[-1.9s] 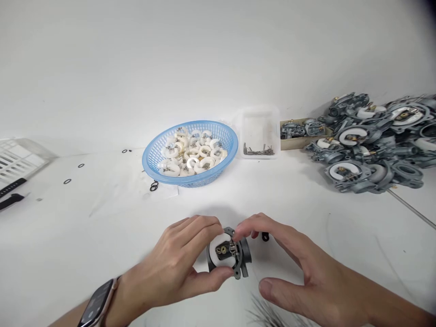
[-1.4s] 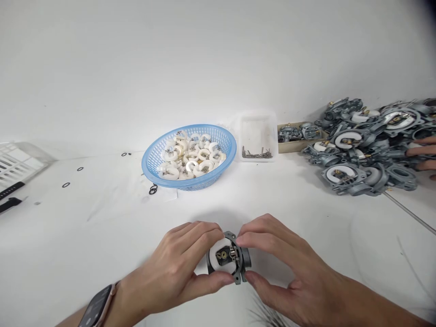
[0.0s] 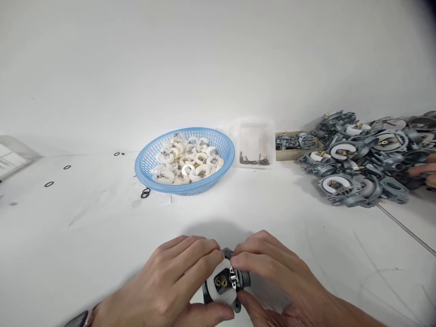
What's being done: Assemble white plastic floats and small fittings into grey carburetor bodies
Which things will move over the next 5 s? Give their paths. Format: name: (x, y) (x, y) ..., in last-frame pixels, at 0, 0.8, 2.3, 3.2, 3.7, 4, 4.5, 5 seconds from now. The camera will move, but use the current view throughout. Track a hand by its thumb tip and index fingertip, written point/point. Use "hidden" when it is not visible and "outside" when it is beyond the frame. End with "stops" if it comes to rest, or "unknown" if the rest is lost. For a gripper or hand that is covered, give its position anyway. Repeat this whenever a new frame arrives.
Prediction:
grey carburetor body with white float: (225, 281) (226, 285) (227, 288) (227, 289) (226, 285) (224, 275) (223, 271) (221, 266)
left hand: (233, 312)/(227, 261) (236, 312)/(226, 263) (232, 322)/(223, 271) (234, 320)/(227, 270) (233, 311)/(227, 266) (229, 298)/(223, 255) (227, 296)/(221, 251) (224, 290)/(217, 244)
right hand: (245, 288)/(230, 273) (246, 289)/(231, 274) (251, 284)/(232, 282) (250, 286)/(229, 279) (256, 300)/(228, 274) (255, 293)/(230, 263) (255, 286)/(230, 257) (250, 279)/(231, 239)

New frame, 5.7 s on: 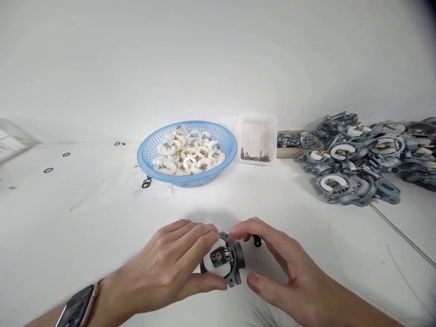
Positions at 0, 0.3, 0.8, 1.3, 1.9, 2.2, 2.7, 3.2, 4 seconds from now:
grey carburetor body with white float: (222, 258) (223, 258) (225, 260) (226, 264) (226, 267) (226, 270) (229, 285) stops
left hand: (229, 285)/(223, 240) (228, 283)/(221, 241) (232, 289)/(223, 242) (234, 293)/(226, 246) (234, 292)/(225, 249) (234, 300)/(227, 254) unknown
right hand: (251, 274)/(233, 237) (251, 279)/(233, 237) (252, 288)/(230, 244) (249, 284)/(229, 253) (241, 292)/(231, 259) (244, 289)/(230, 260) (259, 308)/(234, 265) (260, 313)/(232, 274) (271, 320)/(233, 285)

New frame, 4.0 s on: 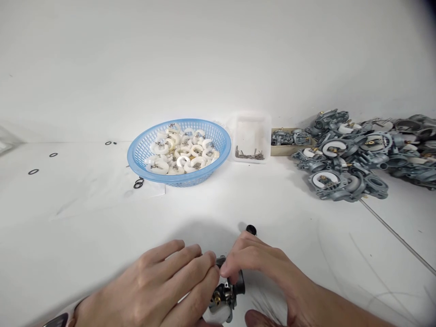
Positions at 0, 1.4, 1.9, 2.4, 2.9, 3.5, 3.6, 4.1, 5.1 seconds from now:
left hand: (223, 323)/(218, 276) (215, 298)/(211, 277) (208, 290)/(212, 286) (210, 295)/(211, 289) (212, 297)/(213, 293) (215, 306)/(211, 292) (220, 310)/(214, 288) (220, 310)/(214, 286) (226, 325)/(209, 292)
right hand: (263, 320)/(224, 287) (245, 294)/(219, 285) (244, 302)/(217, 295) (233, 304)/(217, 305) (233, 309)/(217, 298) (234, 313)/(220, 301) (233, 313)/(222, 301) (240, 289)/(226, 302) (233, 322)/(228, 311)

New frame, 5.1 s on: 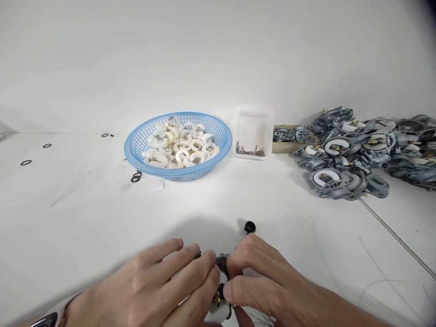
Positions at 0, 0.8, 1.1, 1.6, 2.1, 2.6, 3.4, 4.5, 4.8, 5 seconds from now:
left hand: (224, 322)/(207, 288) (224, 314)/(208, 282) (226, 319)/(210, 279) (225, 317)/(210, 279) (223, 318)/(212, 282) (222, 316)/(212, 281) (225, 322)/(214, 281) (226, 318)/(215, 274) (229, 314)/(217, 272) (224, 320)/(215, 274)
right hand: (231, 319)/(226, 308) (227, 298)/(219, 302) (233, 296)/(220, 300) (235, 288)/(223, 299) (230, 292)/(223, 301) (230, 295)/(221, 304) (230, 293)/(219, 302) (232, 290)/(221, 295) (231, 307)/(220, 291) (233, 302)/(222, 288)

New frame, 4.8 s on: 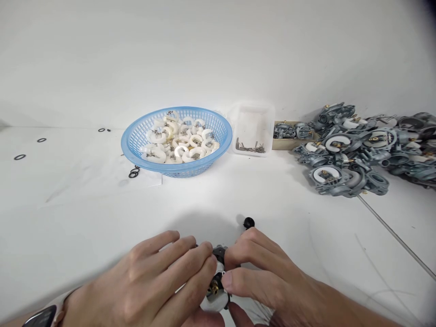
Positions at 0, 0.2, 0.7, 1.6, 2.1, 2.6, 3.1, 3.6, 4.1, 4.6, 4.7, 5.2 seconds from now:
left hand: (228, 310)/(215, 268) (222, 316)/(214, 270) (221, 310)/(213, 268) (222, 310)/(213, 265) (216, 318)/(216, 272) (213, 316)/(215, 272) (212, 316)/(216, 273) (210, 317)/(216, 276) (224, 311)/(212, 265) (221, 310)/(210, 263) stops
right hand: (230, 302)/(219, 287) (232, 297)/(220, 283) (229, 283)/(219, 282) (240, 280)/(220, 284) (244, 286)/(223, 285) (240, 277)/(222, 282) (234, 279)/(219, 286) (235, 279)/(224, 288) (243, 289)/(222, 284) (238, 282)/(221, 274) (236, 281)/(220, 273) (248, 277)/(227, 274)

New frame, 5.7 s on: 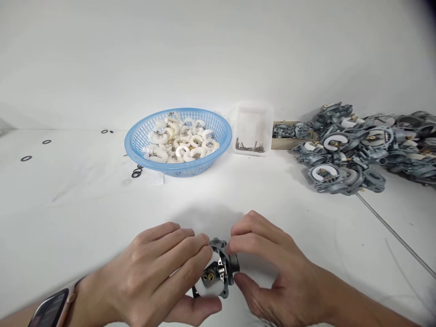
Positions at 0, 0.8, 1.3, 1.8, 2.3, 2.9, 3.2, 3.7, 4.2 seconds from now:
grey carburetor body with white float: (215, 271) (216, 281) (217, 281) (217, 281) (216, 278) (215, 273) stops
left hand: (219, 295)/(210, 255) outside/(233, 276) outside/(239, 267) (226, 325)/(227, 277) (222, 311)/(211, 268) (219, 299)/(212, 261) (220, 295)/(210, 261) (219, 293)/(211, 257) (222, 301)/(212, 259)
right hand: (242, 268)/(227, 259) (229, 290)/(228, 282) (228, 287)/(229, 281) (229, 283)/(231, 282) (229, 285)/(228, 280) (229, 284)/(225, 274) (231, 283)/(226, 273) (232, 277)/(225, 273) (240, 273)/(228, 274)

